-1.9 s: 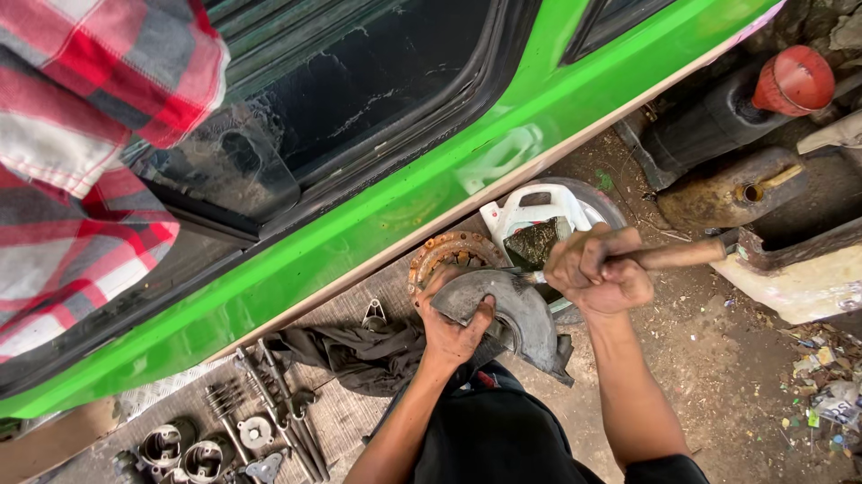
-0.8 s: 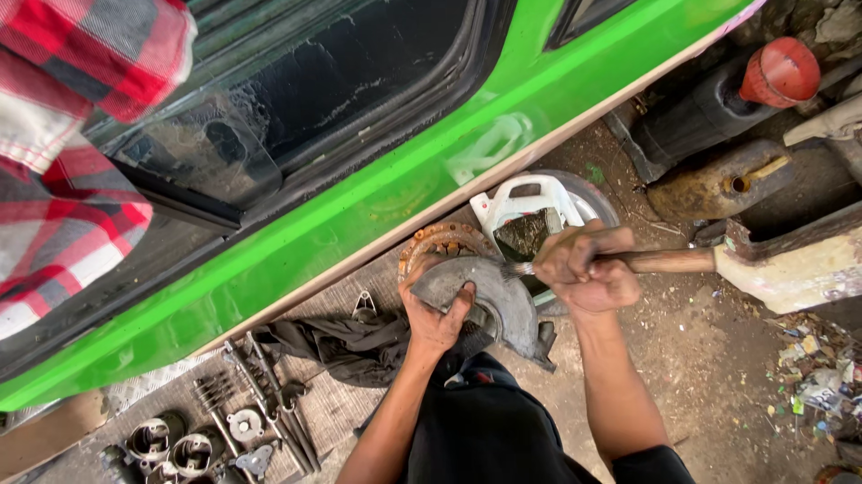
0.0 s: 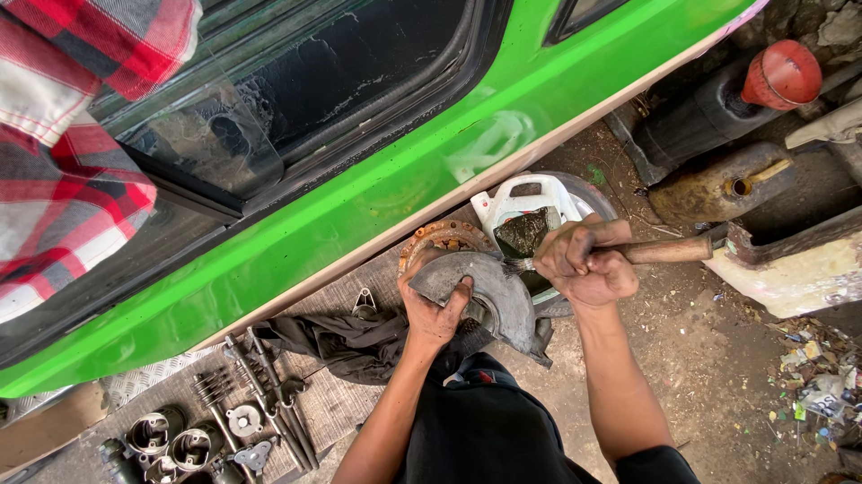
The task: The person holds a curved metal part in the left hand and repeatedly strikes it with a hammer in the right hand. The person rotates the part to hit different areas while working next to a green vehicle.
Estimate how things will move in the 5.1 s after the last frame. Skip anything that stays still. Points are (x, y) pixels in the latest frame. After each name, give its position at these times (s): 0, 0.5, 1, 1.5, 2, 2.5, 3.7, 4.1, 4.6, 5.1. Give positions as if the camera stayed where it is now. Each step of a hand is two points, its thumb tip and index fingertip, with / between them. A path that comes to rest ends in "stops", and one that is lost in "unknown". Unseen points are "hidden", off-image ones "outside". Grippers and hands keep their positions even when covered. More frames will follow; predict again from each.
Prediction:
wooden-handled scraper tool: (620, 253) (606, 247) (586, 245) (636, 215) (588, 185) (580, 186) (606, 197) (607, 196) (577, 183) (587, 189)
right hand: (593, 251)/(576, 266) (589, 251)/(572, 261) (584, 254)/(572, 262) (604, 201)/(584, 194) (566, 164)/(552, 209) (561, 171)/(556, 216) (569, 171)/(559, 216) (567, 177)/(557, 216) stops

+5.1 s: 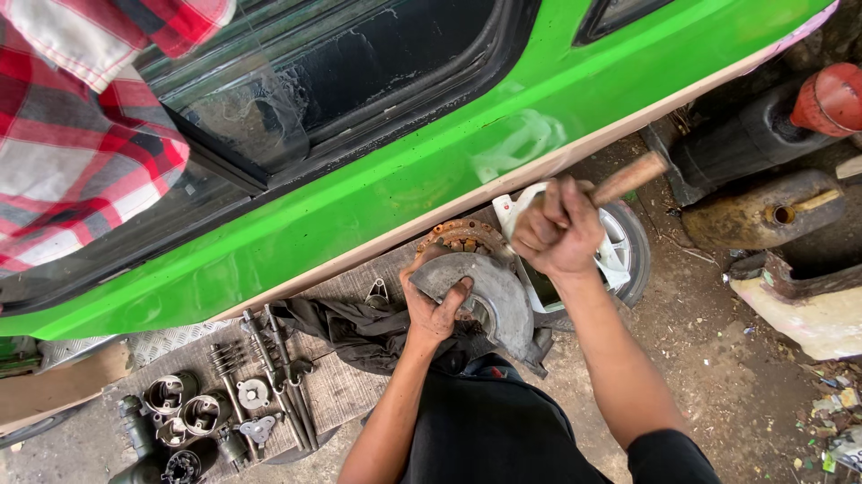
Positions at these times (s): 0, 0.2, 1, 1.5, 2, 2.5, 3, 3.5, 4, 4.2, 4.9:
wooden-handled scraper tool: (597, 196) (599, 194) (611, 216) (586, 208) (575, 196) (563, 189) (566, 195) (568, 188) (556, 160) (523, 163) (513, 156)
left hand: (466, 284)/(460, 265) (468, 281)/(459, 264) (467, 283)/(460, 270) (468, 283)/(464, 267) (466, 282)/(465, 267) (461, 283)/(458, 270) (460, 286)/(459, 276) (458, 282)/(450, 268) (450, 273)/(417, 268) (448, 276)/(409, 275) (446, 272)/(440, 266)
right hand: (581, 184)/(568, 223) (580, 183)/(565, 222) (593, 206)/(575, 244) (556, 184)/(551, 227) (550, 187)/(544, 224) (537, 173)/(533, 215) (543, 178)/(539, 219) (537, 178)/(537, 216) (527, 153)/(529, 190) (507, 161)/(510, 193) (495, 161)/(505, 192)

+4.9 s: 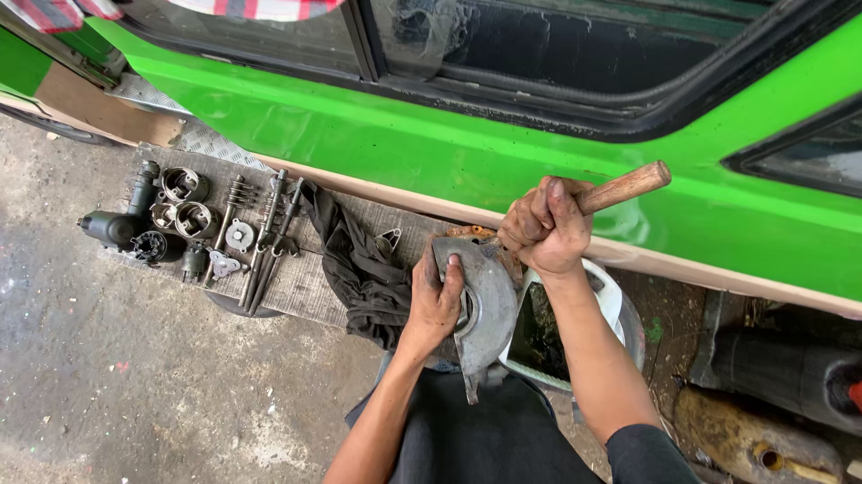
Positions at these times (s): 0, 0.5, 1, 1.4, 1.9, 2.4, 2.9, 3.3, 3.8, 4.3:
wooden-handled scraper tool: (587, 203) (593, 209) (593, 224) (588, 216) (617, 219) (584, 222) (571, 210) (556, 219) (571, 258) (560, 253)
left hand: (456, 257)/(455, 249) (453, 257)/(448, 240) (452, 257)/(453, 241) (449, 256)/(448, 231) (443, 254)/(435, 220) (448, 257)/(447, 227) (443, 259)/(445, 230) (447, 257)/(449, 229) (443, 256)/(442, 228) (433, 255)/(443, 229)
right hand: (568, 194)/(556, 228) (566, 198)/(560, 231) (561, 205)/(556, 237) (561, 198)/(554, 230) (607, 200)/(583, 236) (561, 203)/(547, 237) (561, 205)/(548, 239) (536, 224)/(531, 254) (534, 234)/(537, 261) (522, 237)/(525, 265)

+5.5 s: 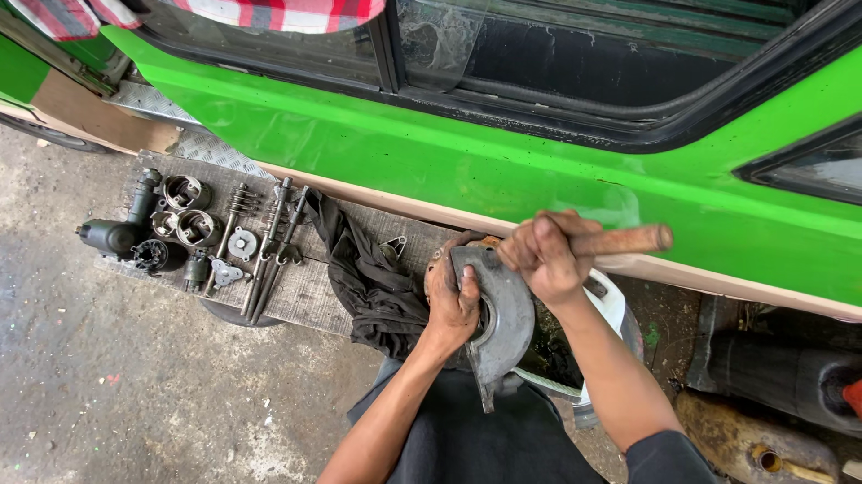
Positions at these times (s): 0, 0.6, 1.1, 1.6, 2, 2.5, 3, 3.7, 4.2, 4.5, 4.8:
wooden-handled scraper tool: (579, 245) (596, 285) (589, 254) (611, 294) (601, 300) (603, 270) (603, 264) (606, 264) (617, 295) (607, 270) (610, 258)
left hand: (470, 263)/(473, 234) (465, 259)/(474, 232) (471, 263)/(478, 233) (466, 251)/(468, 216) (468, 260)/(469, 221) (462, 259)/(473, 221) (464, 256)/(475, 224) (463, 256)/(472, 220) stops
right hand: (552, 234)/(553, 267) (553, 252)/(546, 282) (558, 254)/(554, 283) (573, 268)/(566, 275) (566, 263)/(563, 290) (567, 249)/(565, 278) (581, 254)/(571, 282) (580, 260)/(570, 287) (590, 261)/(581, 288) (587, 256)/(576, 287) (587, 255)/(577, 285)

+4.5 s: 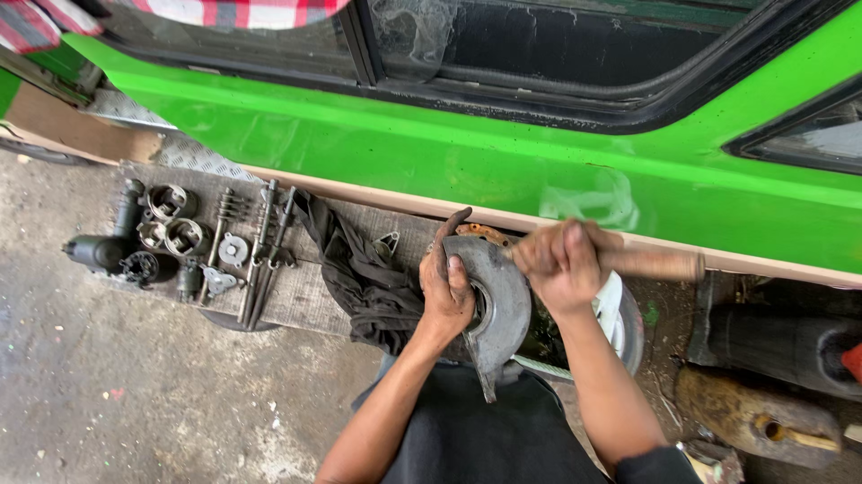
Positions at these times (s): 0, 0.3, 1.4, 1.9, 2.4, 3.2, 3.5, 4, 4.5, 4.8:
wooden-handled scraper tool: (607, 259) (610, 248) (610, 242) (609, 257) (625, 260) (621, 262) (613, 250) (614, 227) (573, 205) (583, 210)
left hand: (457, 251)/(462, 210) (458, 251)/(466, 212) (459, 258)/(462, 217) (453, 254)/(456, 210) (448, 253)/(454, 209) (446, 259)/(454, 213) (448, 261)/(454, 214) (449, 262)/(455, 214) (454, 263)/(456, 215) (453, 269)/(455, 214)
right hand: (586, 247)/(576, 278) (586, 246)/(577, 276) (589, 242)/(582, 271) (582, 234)/(577, 264) (588, 229)/(581, 260) (583, 225)/(577, 259) (582, 225)/(575, 258) (578, 202)/(569, 237) (551, 207)/(548, 237) (547, 197)/(550, 231)

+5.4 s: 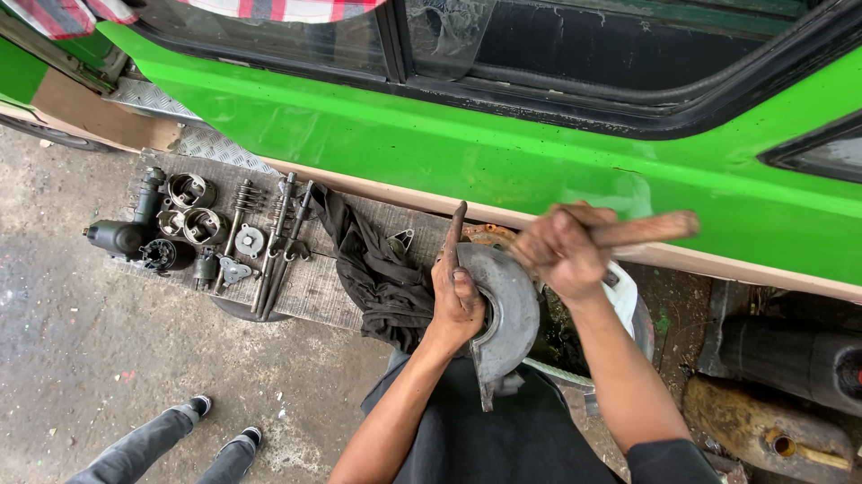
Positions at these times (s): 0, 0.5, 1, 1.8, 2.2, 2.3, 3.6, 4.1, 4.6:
curved gray metal housing: (512, 312) (515, 311) (517, 318) (515, 308) (524, 324) (522, 322) (516, 330) (516, 330) (521, 324)
wooden-handled scraper tool: (603, 237) (617, 248) (636, 269) (625, 244) (650, 277) (652, 279) (615, 251) (611, 244) (629, 283)
left hand: (469, 270)/(458, 209) (508, 294)/(474, 235) (520, 305)/(481, 245) (524, 328)/(462, 240) (485, 290)/(515, 256) (479, 286)/(518, 261) (478, 290)/(509, 270) (476, 283)/(508, 267) (477, 282)/(514, 269)
right hand: (559, 211)/(562, 245) (587, 225)/(579, 258) (618, 254)/(599, 280) (586, 233)/(584, 267) (622, 254)/(612, 292) (621, 258)/(609, 298) (582, 227)/(571, 270) (586, 229)/(577, 271) (592, 250)/(581, 289)

